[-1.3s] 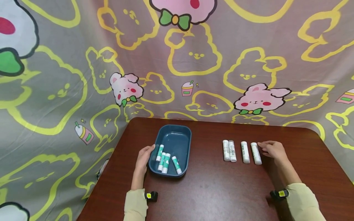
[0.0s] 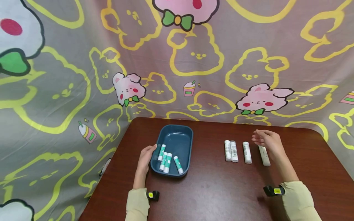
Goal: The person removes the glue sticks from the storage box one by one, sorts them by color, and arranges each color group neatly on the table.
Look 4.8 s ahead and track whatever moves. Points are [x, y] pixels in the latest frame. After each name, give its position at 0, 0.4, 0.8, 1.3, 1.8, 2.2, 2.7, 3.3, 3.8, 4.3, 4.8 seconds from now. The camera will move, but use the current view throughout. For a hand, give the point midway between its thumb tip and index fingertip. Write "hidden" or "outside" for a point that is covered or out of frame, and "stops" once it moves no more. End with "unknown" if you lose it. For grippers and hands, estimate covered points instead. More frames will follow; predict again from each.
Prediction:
right hand: [256, 131] [245, 130] [236, 129] [227, 129] [216, 132] [208, 134] [198, 139] [190, 144] [185, 147] [182, 149] [179, 151]

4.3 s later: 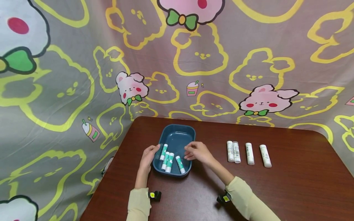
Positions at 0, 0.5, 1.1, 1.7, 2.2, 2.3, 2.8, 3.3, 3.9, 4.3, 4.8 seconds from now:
small green glue stick: [180, 165] [180, 165] [180, 165] [176, 165] [172, 165] [172, 165] [171, 164] [171, 164] [169, 163] [172, 158] [186, 152]
large green glue stick: [170, 163] [170, 163] [170, 163] [170, 163] [170, 163] [170, 163] [170, 163] [170, 163] [162, 162] [188, 165] [188, 165]
right hand: [184, 149] [181, 151] [178, 152] [174, 156] [173, 157] [172, 158] [169, 162] [168, 163] [167, 160] [171, 155] [185, 149]

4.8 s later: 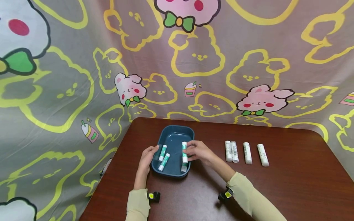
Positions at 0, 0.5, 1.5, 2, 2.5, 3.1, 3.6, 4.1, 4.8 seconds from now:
small green glue stick: [185, 152] [198, 150] [216, 154] [222, 163] [225, 168] [225, 172] stops
right hand: [184, 149] [198, 147] [215, 151] [221, 159] [224, 165] [226, 169] stops

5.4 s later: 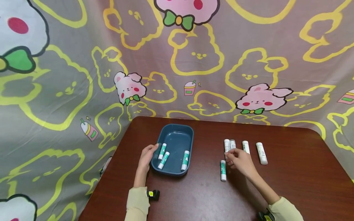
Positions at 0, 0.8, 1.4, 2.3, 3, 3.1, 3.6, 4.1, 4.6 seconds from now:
large green glue stick: [185, 160] [185, 160] [185, 160] [185, 160] [184, 161] [184, 161] [184, 162] [180, 161] [177, 163]
right hand: [226, 155] [213, 147] [203, 145] [192, 148] [184, 152] [183, 152] [182, 148] [178, 150] [171, 154]

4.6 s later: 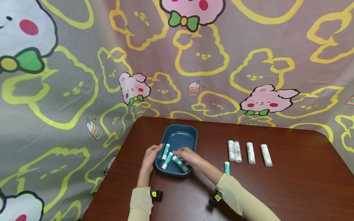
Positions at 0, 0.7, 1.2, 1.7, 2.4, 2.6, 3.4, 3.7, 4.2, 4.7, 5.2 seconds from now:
large green glue stick: [180, 164] [175, 170] [173, 169] [173, 169] [175, 164] [177, 161] [188, 155] [194, 153] [207, 152] [219, 152] [229, 155]
right hand: [174, 154] [168, 166] [170, 172] [169, 173] [169, 162] [171, 159] [184, 150] [189, 149] [204, 147] [217, 146] [227, 149]

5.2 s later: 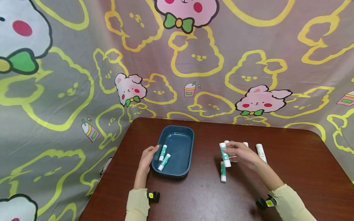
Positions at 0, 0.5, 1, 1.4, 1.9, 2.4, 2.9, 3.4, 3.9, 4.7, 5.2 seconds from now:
large green glue stick: [225, 155] [232, 158] [236, 162] [238, 165] [238, 170] [238, 173] [238, 173] [238, 174] [237, 174] [233, 173] [233, 173]
right hand: [223, 149] [229, 152] [234, 156] [236, 160] [237, 165] [238, 168] [239, 168] [238, 170] [238, 170] [240, 158] [232, 151]

